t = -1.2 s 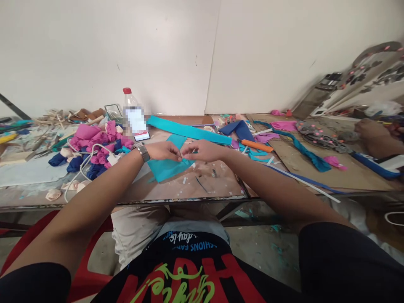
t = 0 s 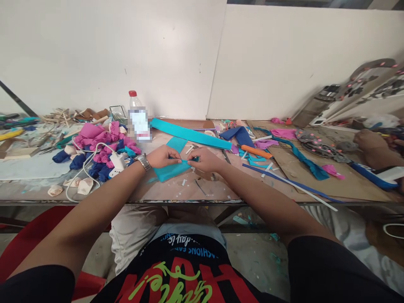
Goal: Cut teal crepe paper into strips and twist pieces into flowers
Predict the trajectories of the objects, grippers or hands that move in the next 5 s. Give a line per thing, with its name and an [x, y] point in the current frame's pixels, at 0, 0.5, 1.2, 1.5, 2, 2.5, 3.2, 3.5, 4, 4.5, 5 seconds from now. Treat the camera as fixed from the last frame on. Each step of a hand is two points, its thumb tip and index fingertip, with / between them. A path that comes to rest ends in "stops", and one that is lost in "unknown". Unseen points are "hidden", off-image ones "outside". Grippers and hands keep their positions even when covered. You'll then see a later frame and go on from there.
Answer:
short teal crepe paper strip: [172, 169] [172, 168] [174, 161] [174, 163] [173, 164] [169, 169] stops
left hand: [183, 162]/[180, 164] [179, 160]/[176, 161] [174, 151]/[173, 150] [174, 154]/[176, 152] [175, 156]/[175, 154] [182, 161]/[182, 163] [182, 163]/[175, 167] [182, 163]/[174, 167] [183, 163]/[174, 167] [180, 160]/[181, 165] [183, 161]/[172, 164]
right hand: [187, 163]/[188, 165] [189, 158]/[189, 160] [192, 153]/[193, 156] [190, 154]/[191, 157] [189, 154]/[190, 157] [185, 159]/[187, 162] [185, 161]/[186, 161] [188, 159]/[185, 160] stops

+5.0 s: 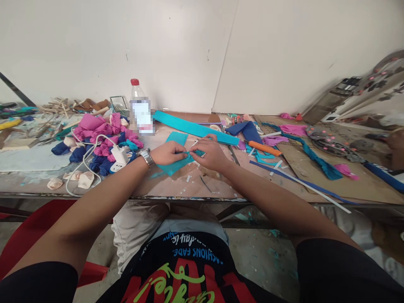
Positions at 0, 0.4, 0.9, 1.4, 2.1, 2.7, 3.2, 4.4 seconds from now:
short teal crepe paper strip: [174, 167] [174, 164] [173, 164] [177, 155] [181, 157] [177, 163] [177, 165] [175, 166]
left hand: [188, 156]/[177, 160] [188, 154]/[182, 159] [189, 151]/[182, 157] [185, 137]/[178, 146] [188, 141]/[180, 149] [189, 149]/[179, 154] [191, 151]/[184, 158] [190, 154]/[189, 157]
right hand: [191, 153]/[190, 155] [191, 152]/[189, 155] [191, 151]/[189, 152] [189, 148]/[196, 157] [193, 146]/[195, 145] [190, 151]/[191, 140] [190, 152]/[190, 153] [192, 151]/[192, 154]

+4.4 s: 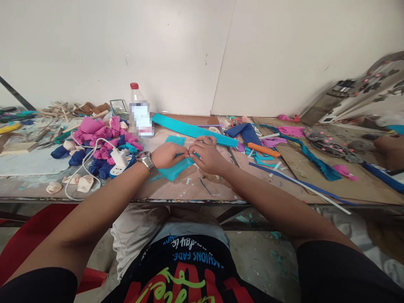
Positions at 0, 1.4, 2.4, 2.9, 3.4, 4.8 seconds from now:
left hand: [189, 156]/[188, 159] [190, 156]/[187, 159] [189, 158]/[178, 162] [187, 157]/[186, 159] [191, 155]/[185, 160] [190, 155]/[190, 157]

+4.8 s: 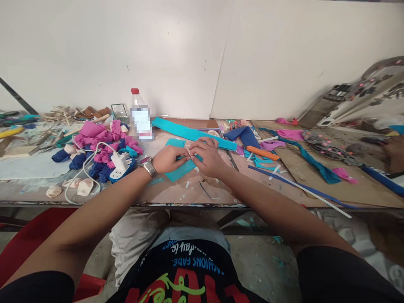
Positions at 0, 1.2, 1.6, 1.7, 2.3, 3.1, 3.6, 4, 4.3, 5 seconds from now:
short teal crepe paper strip: [179, 171] [181, 168] [182, 165] [182, 166] [181, 164] [184, 158] [181, 170] stops
left hand: [189, 158]/[189, 160] [187, 155]/[187, 159] [183, 154]/[185, 156] [185, 155]/[186, 157] [187, 151]/[184, 155] [187, 148]/[182, 153] [191, 160]/[187, 163] [191, 160]/[186, 165] [191, 160]/[178, 165] [184, 161]/[185, 164]
right hand: [192, 155]/[193, 158] [192, 155]/[193, 157] [196, 153]/[196, 156] [195, 154]/[195, 157] [196, 148]/[194, 143] [199, 145]/[206, 148] [192, 157]/[190, 159] [191, 158]/[192, 160] [190, 158]/[190, 159] [190, 159]/[188, 160]

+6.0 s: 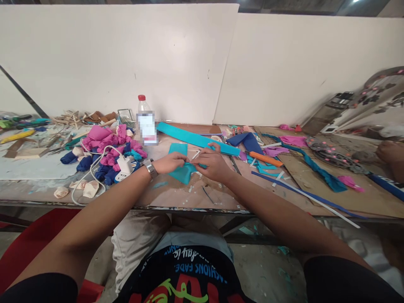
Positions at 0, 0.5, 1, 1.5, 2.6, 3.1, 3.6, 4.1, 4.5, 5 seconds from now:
left hand: [185, 164]/[188, 167] [194, 163]/[187, 168] [193, 164]/[189, 168] [192, 164]/[189, 168] [193, 163]/[187, 169] [193, 158]/[184, 166] [195, 161]/[188, 167] [193, 162]/[191, 165] stops

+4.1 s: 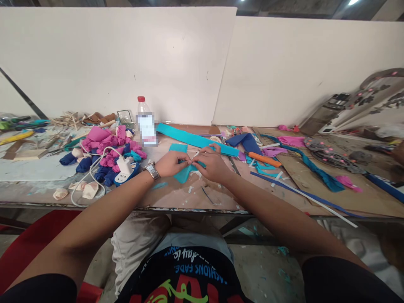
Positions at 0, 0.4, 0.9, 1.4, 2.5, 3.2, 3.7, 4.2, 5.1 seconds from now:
short teal crepe paper strip: [183, 174] [184, 174] [183, 174] [183, 174] [185, 175] [186, 173] [187, 174] [188, 167] [189, 167]
left hand: [192, 162]/[191, 166] [192, 163]/[191, 166] [191, 163]/[191, 166] [191, 163]/[191, 165] [192, 165]/[192, 168] [192, 164]/[187, 168] [193, 165]/[185, 171] [185, 159]/[186, 160] [186, 157]/[187, 155]
right hand: [194, 162]/[193, 164] [194, 162]/[194, 164] [194, 162]/[193, 164] [194, 162]/[194, 164] [195, 164]/[195, 166] [196, 161]/[197, 163] [195, 164]/[194, 165] [200, 159]/[200, 160] [199, 158]/[199, 159]

